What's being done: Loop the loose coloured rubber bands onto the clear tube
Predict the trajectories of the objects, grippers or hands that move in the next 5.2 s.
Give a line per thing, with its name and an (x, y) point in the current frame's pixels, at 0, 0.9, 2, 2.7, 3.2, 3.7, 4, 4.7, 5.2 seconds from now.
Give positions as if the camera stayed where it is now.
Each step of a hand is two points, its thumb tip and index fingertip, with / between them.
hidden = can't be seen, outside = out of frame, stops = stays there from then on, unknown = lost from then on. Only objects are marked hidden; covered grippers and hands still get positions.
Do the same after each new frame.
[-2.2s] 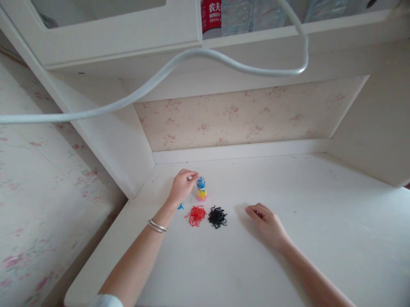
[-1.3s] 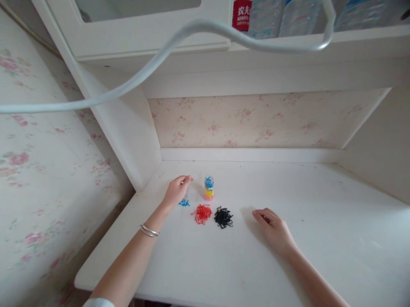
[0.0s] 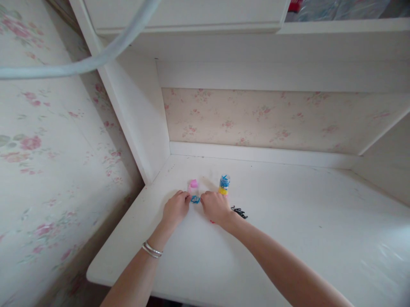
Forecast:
blue rubber band: (198, 200) (225, 176) hidden hidden hidden hidden hidden hidden hidden
blue rubber band: hidden (195, 198) (226, 174) hidden hidden hidden hidden hidden hidden
left hand: (190, 197)/(190, 200) (192, 198)/(192, 200) (221, 175)/(221, 173) (220, 178)/(228, 176) (215, 182)/(228, 178) (212, 181)/(226, 176) (192, 186)/(200, 186) (181, 188)/(189, 189) (185, 193)/(193, 192)
right hand: (205, 200)/(204, 202) (230, 176)/(226, 179) (264, 214)/(258, 216) (265, 217)/(258, 219) (263, 216)/(256, 219) (264, 216)/(257, 218) (241, 222)/(234, 229) (196, 203)/(195, 202) (201, 199)/(201, 201)

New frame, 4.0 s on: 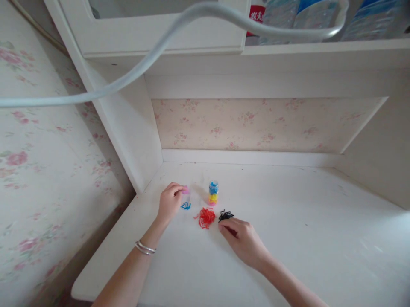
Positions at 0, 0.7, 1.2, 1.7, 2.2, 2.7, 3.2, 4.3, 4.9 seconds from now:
blue rubber band: hidden hidden hidden (185, 205) (195, 196) (207, 186) (212, 182) hidden hidden
blue rubber band: hidden hidden hidden hidden hidden hidden (183, 203) (215, 182) hidden
left hand: (180, 192)/(188, 192) (170, 196)/(177, 196) (175, 200)/(182, 198) (179, 204)/(183, 205) (180, 209)/(183, 211) (180, 208)/(182, 211) (180, 203)/(181, 205) (211, 183)/(211, 183) (211, 180)/(213, 180)
right hand: (225, 225)/(220, 232) (185, 209)/(184, 209) (189, 205)/(189, 207) (193, 211)/(192, 211) (193, 214)/(191, 214) (211, 192)/(209, 195) (216, 182)/(214, 184) (262, 218)/(257, 220) (262, 221)/(257, 224)

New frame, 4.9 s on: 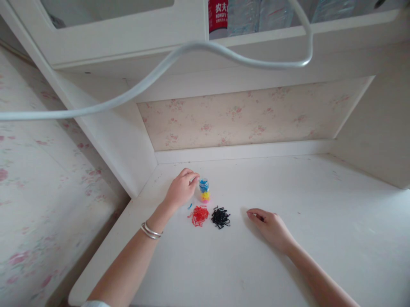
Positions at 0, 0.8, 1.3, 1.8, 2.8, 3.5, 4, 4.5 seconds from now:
blue rubber band: (190, 206) (190, 206) (196, 195) (202, 181) (205, 180) hidden hidden hidden
blue rubber band: hidden hidden (174, 206) (174, 205) (173, 205) (200, 179) hidden hidden
left hand: (197, 178)/(199, 178) (173, 206)/(175, 205) (172, 206)/(173, 207) (172, 207)/(172, 208) (171, 206)/(172, 207) (197, 181)/(198, 180) (196, 178)/(198, 179) (172, 196)/(174, 196)
right hand: (251, 214)/(247, 217) (191, 212)/(196, 216) (184, 209)/(186, 207) (198, 185)/(198, 188) (206, 177)/(204, 181) (252, 213)/(246, 213) (253, 213)/(247, 214) (213, 218)/(209, 220)

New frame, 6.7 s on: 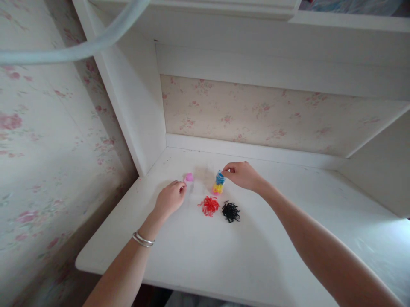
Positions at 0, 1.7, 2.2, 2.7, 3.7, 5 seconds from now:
left hand: (186, 187)/(186, 189) (185, 190)/(186, 194) (186, 192)/(187, 194) (187, 192)/(187, 195) (187, 194)/(187, 197) (203, 205)/(201, 205)
right hand: (226, 171)/(223, 174) (230, 190)/(220, 187) (232, 186)/(222, 182) unknown

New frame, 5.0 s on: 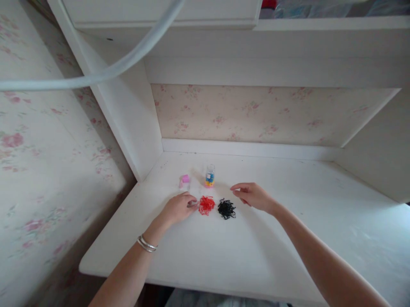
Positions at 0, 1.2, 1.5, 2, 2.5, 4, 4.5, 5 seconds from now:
red rubber band: hidden hidden hidden hidden hidden (198, 197) (200, 193) (211, 168)
left hand: (197, 205)/(196, 205) (214, 164)/(213, 166) (212, 163)/(212, 165) (208, 200)/(207, 200) (201, 208)/(201, 208) (197, 193)/(199, 196) (198, 190)/(200, 192) (210, 165)/(211, 164)
right hand: (234, 192)/(231, 192) (258, 212)/(253, 213) (259, 212)/(253, 213) (243, 210)/(238, 210) (212, 202)/(213, 208) (210, 163)/(214, 171) (234, 186)/(233, 194) (252, 210)/(248, 219)

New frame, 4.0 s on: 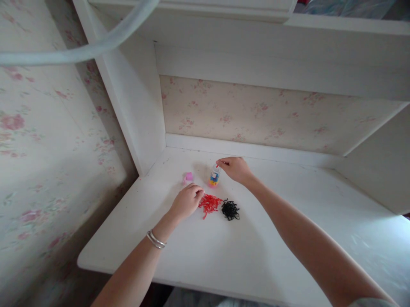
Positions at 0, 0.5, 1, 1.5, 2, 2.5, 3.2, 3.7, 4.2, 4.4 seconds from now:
red rubber band: (204, 195) (205, 192) (219, 167) hidden hidden hidden hidden hidden hidden hidden
red rubber band: hidden hidden hidden hidden hidden (217, 198) (221, 183) (218, 164) hidden hidden
red rubber band: hidden hidden hidden hidden hidden hidden (203, 195) (203, 191) (206, 188) (218, 175)
left hand: (203, 191)/(204, 194) (204, 189)/(205, 191) (218, 164)/(219, 163) (215, 166)/(216, 166) (203, 196)/(205, 198) (198, 204)/(199, 206) (201, 194)/(201, 199) (198, 189)/(200, 192) (204, 187)/(204, 189) (215, 175)/(214, 175)
right hand: (219, 162)/(221, 170) (242, 187)/(239, 195) (258, 212)/(253, 221) (257, 212)/(253, 222) (230, 199)/(226, 201) (221, 199)/(217, 200) (225, 181)/(222, 184) (222, 163)/(218, 163) (248, 188)/(242, 188) (256, 200)/(250, 199)

